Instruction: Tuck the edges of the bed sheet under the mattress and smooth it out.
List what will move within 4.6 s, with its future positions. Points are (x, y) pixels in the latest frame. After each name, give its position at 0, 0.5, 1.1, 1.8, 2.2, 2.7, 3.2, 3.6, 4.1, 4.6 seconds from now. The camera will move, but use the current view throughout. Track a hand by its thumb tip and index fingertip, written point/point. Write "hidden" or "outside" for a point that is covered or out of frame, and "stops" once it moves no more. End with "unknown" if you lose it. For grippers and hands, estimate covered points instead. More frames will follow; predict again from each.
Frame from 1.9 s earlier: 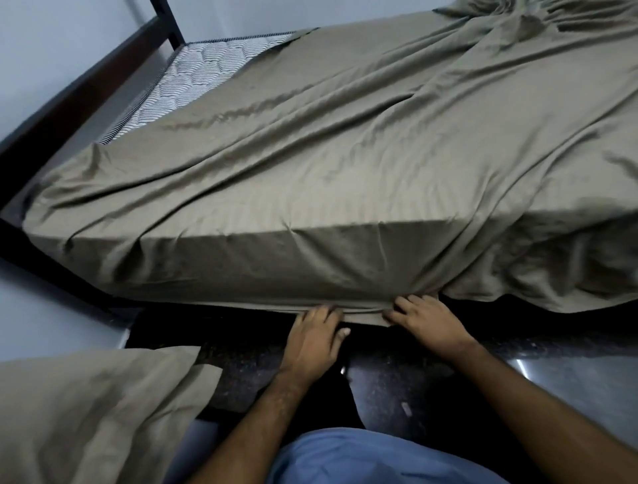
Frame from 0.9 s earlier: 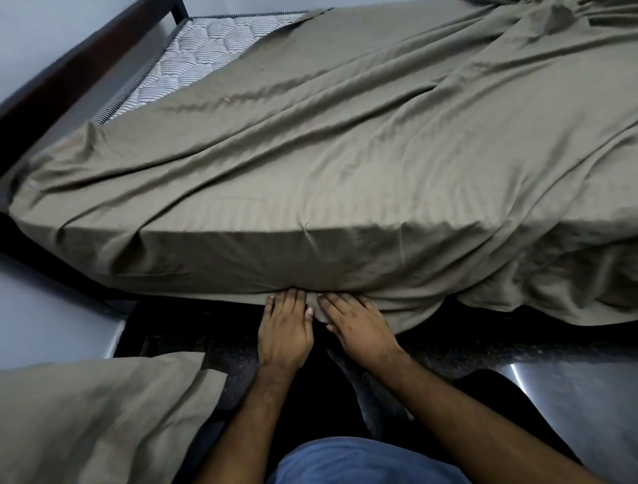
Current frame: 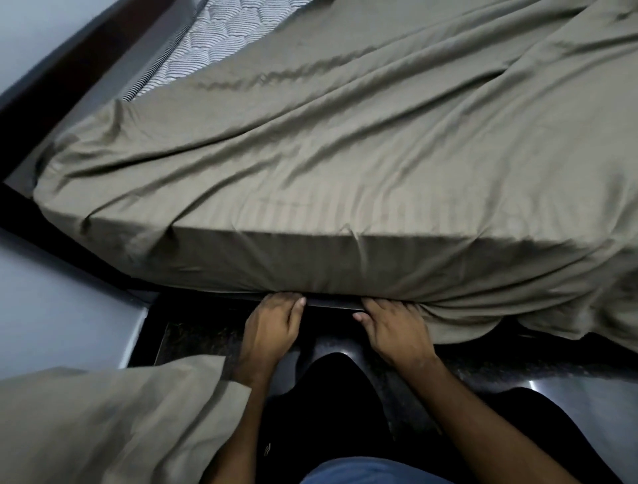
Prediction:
olive-green bed sheet: (419, 150) (428, 147) (506, 136) (610, 168) (608, 158) (616, 159) (619, 159) (628, 174) (600, 176) (614, 167)
left hand: (300, 298)/(300, 304) (304, 313)/(296, 324) (417, 325)/(425, 300) (556, 329)/(565, 283) (534, 328)/(555, 293) (600, 326)/(587, 323) (632, 366)/(608, 336) (602, 350)/(574, 316) (549, 329)/(529, 321) (530, 328)/(503, 312)
right hand: (357, 316)/(366, 308) (369, 319)/(369, 302) (424, 335)/(423, 324) (633, 366)/(624, 327) (631, 346)/(612, 310) (610, 321)/(608, 317) outside (617, 347)/(606, 330) (596, 322)/(605, 324) (537, 331)/(519, 309)

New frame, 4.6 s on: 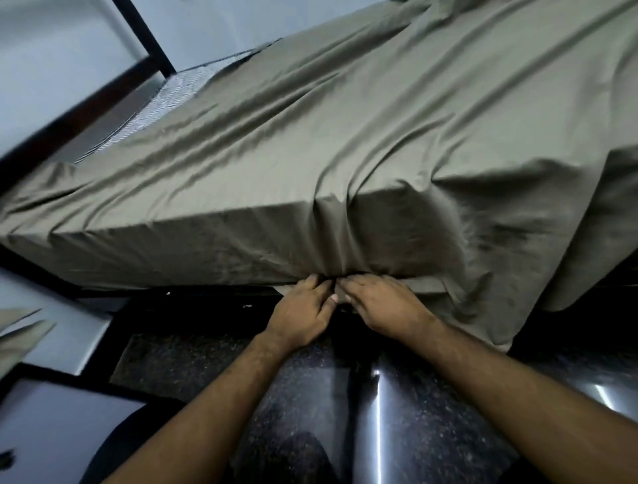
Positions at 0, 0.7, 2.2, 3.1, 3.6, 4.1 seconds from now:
olive-green bed sheet: (379, 145) (358, 139) (370, 150) (455, 138) (513, 110) (575, 97)
left hand: (334, 295)/(333, 287) (345, 295)/(348, 279) (447, 302)/(443, 287) (571, 292)/(568, 273) (611, 285)/(637, 257) outside
right hand: (353, 300)/(342, 282) (370, 323)/(370, 286) (451, 275)/(456, 280) outside outside outside

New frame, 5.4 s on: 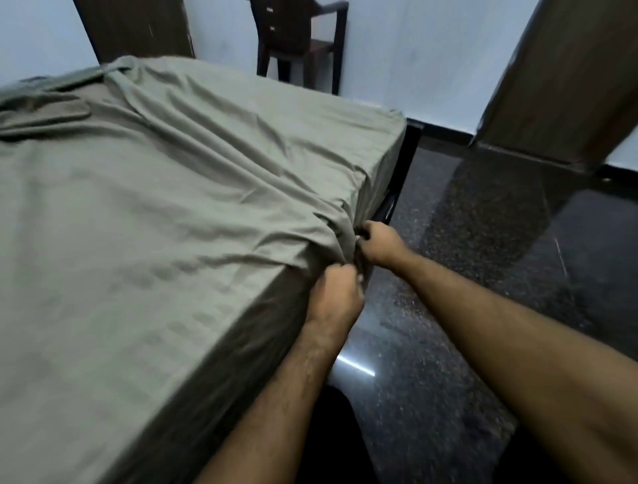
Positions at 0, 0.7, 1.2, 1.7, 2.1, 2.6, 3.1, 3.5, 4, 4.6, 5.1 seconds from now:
olive-green bed sheet: (174, 215) (164, 180) (271, 156) (285, 139) (296, 136) (299, 134) (329, 122) (328, 124) (336, 159) (340, 192) (278, 173)
left hand: (358, 271)/(348, 275) (340, 190)/(340, 188) (390, 156)/(385, 157) (392, 133)/(390, 129) (392, 149)/(390, 143) (400, 141)/(399, 142) (419, 123)/(415, 121) (422, 120)/(417, 120) (400, 139)/(389, 126) (419, 125)/(419, 126) (379, 245)/(366, 247)
right hand: (358, 237)/(358, 240) (353, 219)/(356, 223) (416, 202)/(415, 204) (379, 195)/(373, 194) (384, 194)/(377, 193) (401, 198)/(400, 198) (412, 176)/(411, 176) (394, 185)/(395, 187) (403, 189)/(408, 193) (409, 202)/(409, 199) (379, 231)/(372, 230)

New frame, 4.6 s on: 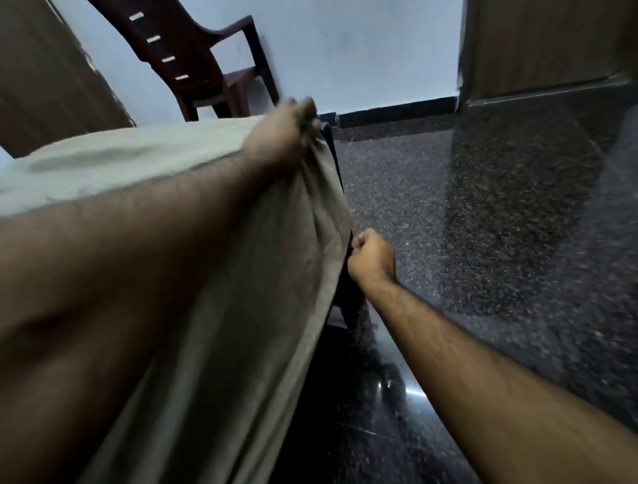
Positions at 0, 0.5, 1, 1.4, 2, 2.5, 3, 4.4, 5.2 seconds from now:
olive-green bed sheet: (219, 289) outside (54, 400) (68, 441) outside outside outside outside outside
left hand: (312, 127)/(314, 128) (257, 437)/(250, 424) outside/(251, 407) (235, 443)/(246, 414) (277, 458)/(249, 407) (250, 468)/(231, 408) (253, 465)/(237, 406) outside outside
right hand: (359, 250)/(355, 247) (273, 375)/(262, 374) (283, 393)/(264, 380) (279, 404)/(263, 376) (287, 401)/(269, 374) (293, 395)/(259, 383) (275, 385)/(259, 382) outside outside

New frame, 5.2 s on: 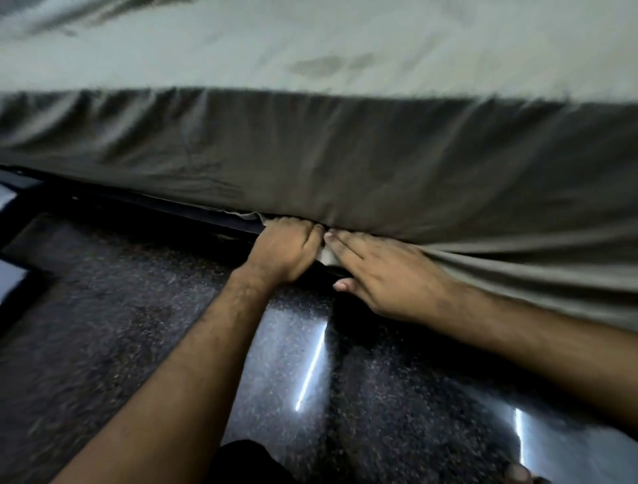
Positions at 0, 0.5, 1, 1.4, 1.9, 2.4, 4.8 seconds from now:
olive-green bed sheet: (329, 115) (330, 110) (325, 100) (331, 103) (337, 105) (419, 118) outside
left hand: (321, 224)/(309, 248) (255, 218)/(252, 235) (279, 229)/(292, 229) (304, 234)/(318, 228) (321, 230)/(313, 250) (434, 278)/(435, 253) outside
right hand: (338, 279)/(341, 238) (378, 263)/(388, 248) (320, 271)/(323, 235) (343, 271)/(336, 245) (375, 292)/(393, 251) (529, 308)/(508, 265) outside

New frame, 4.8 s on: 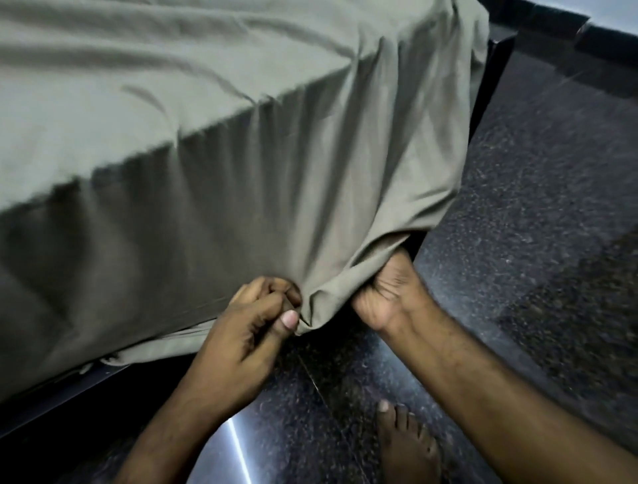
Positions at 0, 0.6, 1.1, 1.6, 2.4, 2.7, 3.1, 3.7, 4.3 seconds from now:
olive-green bed sheet: (209, 150) (252, 145) (231, 144) (202, 160) (176, 174) (190, 171) (204, 164) (224, 150) (262, 126)
left hand: (297, 307)/(290, 330) (334, 258)/(325, 241) (323, 247)/(324, 234) (262, 260)/(262, 279) (228, 278)/(228, 293) (242, 302)/(238, 291) (295, 283)/(280, 274) (319, 267)/(325, 231) (394, 207)/(391, 189)
right hand: (359, 218)/(324, 209) (444, 258)/(456, 248) (334, 267)/(328, 238) (301, 272)/(304, 249) (297, 251)/(308, 257) (318, 226)/(325, 232) (364, 228)/(362, 225) (363, 203)/(381, 214) (401, 216)/(406, 215)

